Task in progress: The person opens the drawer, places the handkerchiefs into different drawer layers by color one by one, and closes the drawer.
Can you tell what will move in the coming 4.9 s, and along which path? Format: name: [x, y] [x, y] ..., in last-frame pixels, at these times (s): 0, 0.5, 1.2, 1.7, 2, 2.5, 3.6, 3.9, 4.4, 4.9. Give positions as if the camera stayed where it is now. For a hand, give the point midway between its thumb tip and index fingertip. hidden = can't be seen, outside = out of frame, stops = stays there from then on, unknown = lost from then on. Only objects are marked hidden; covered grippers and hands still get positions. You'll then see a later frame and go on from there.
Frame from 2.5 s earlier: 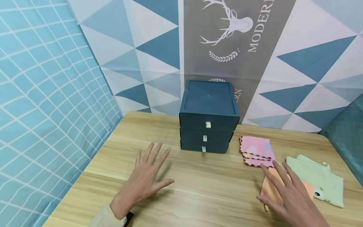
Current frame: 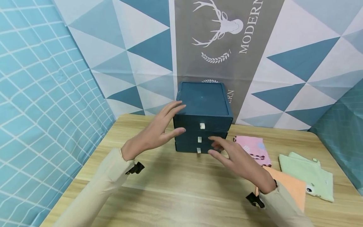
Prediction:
dark blue top drawer: [202, 123] [202, 123] [203, 122] [203, 126] [203, 128] [203, 133] [204, 150] [205, 155] [206, 165] [206, 166]
left hand: [182, 117] [190, 105] [193, 107] stops
right hand: [206, 146] [197, 133] [196, 131] [196, 136] [197, 139] [197, 145] [198, 166] [199, 172] [200, 182] [217, 185]

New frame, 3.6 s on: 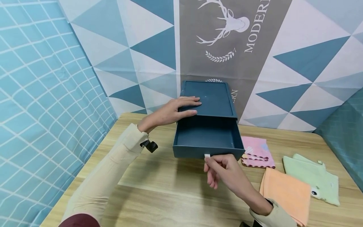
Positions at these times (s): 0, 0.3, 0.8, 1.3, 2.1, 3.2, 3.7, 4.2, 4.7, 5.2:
dark blue top drawer: [208, 151] [208, 156] [209, 166] stops
orange handkerchief: [286, 194] [286, 194] [286, 194] [286, 194] [286, 194] [285, 197] [284, 197] [282, 195] [285, 190] [288, 186]
right hand: [202, 167] [203, 174] [204, 184] [221, 187] [268, 163] [277, 178] [282, 181] [282, 177] [284, 173] [293, 171]

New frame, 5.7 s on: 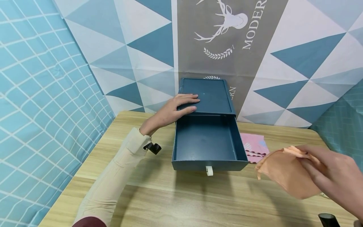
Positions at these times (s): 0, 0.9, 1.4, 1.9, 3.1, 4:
orange handkerchief: [290, 172] [304, 156] [278, 146] [247, 133] [211, 143] [211, 143]
right hand: [299, 156] [323, 136] unknown

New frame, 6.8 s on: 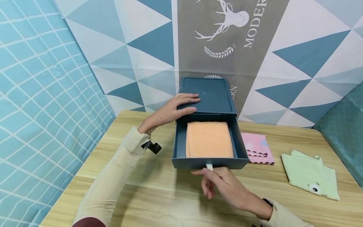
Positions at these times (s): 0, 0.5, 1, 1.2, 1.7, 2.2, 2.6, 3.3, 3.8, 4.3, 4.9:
dark blue top drawer: [209, 162] [209, 158] [208, 151] [208, 148] [207, 136] [206, 126] [206, 120] stops
dark blue middle drawer: hidden hidden hidden hidden hidden [195, 134] [195, 134] [195, 134] [195, 134] [200, 132] [202, 137]
right hand: [194, 174] [194, 170] [194, 162] [193, 158] [193, 146] [193, 136] [193, 128] [193, 142] [193, 140] [193, 142] [194, 149]

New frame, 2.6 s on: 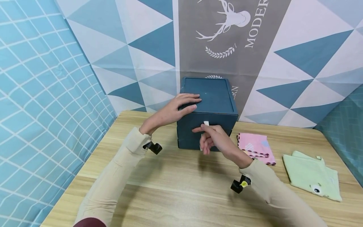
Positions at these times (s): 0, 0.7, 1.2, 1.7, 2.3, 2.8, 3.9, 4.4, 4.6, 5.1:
dark blue middle drawer: [195, 135] [195, 135] [195, 135] [201, 132] [203, 138] [204, 145] [204, 164] [205, 174] stops
right hand: [194, 129] [194, 143] [194, 140] [194, 142] [195, 149] [196, 157] [195, 178] [195, 189] [196, 191] [223, 211]

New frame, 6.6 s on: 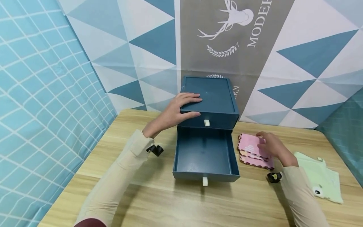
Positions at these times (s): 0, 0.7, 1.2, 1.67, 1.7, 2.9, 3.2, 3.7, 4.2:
pink patterned handkerchief: [254, 150] [255, 148] [258, 141] [259, 136] [259, 136] [227, 142] [211, 143] [202, 152] [203, 150]
right hand: [256, 141] [261, 140] [264, 131] [267, 128] [268, 128] [247, 140] [223, 143] [211, 149] [208, 142]

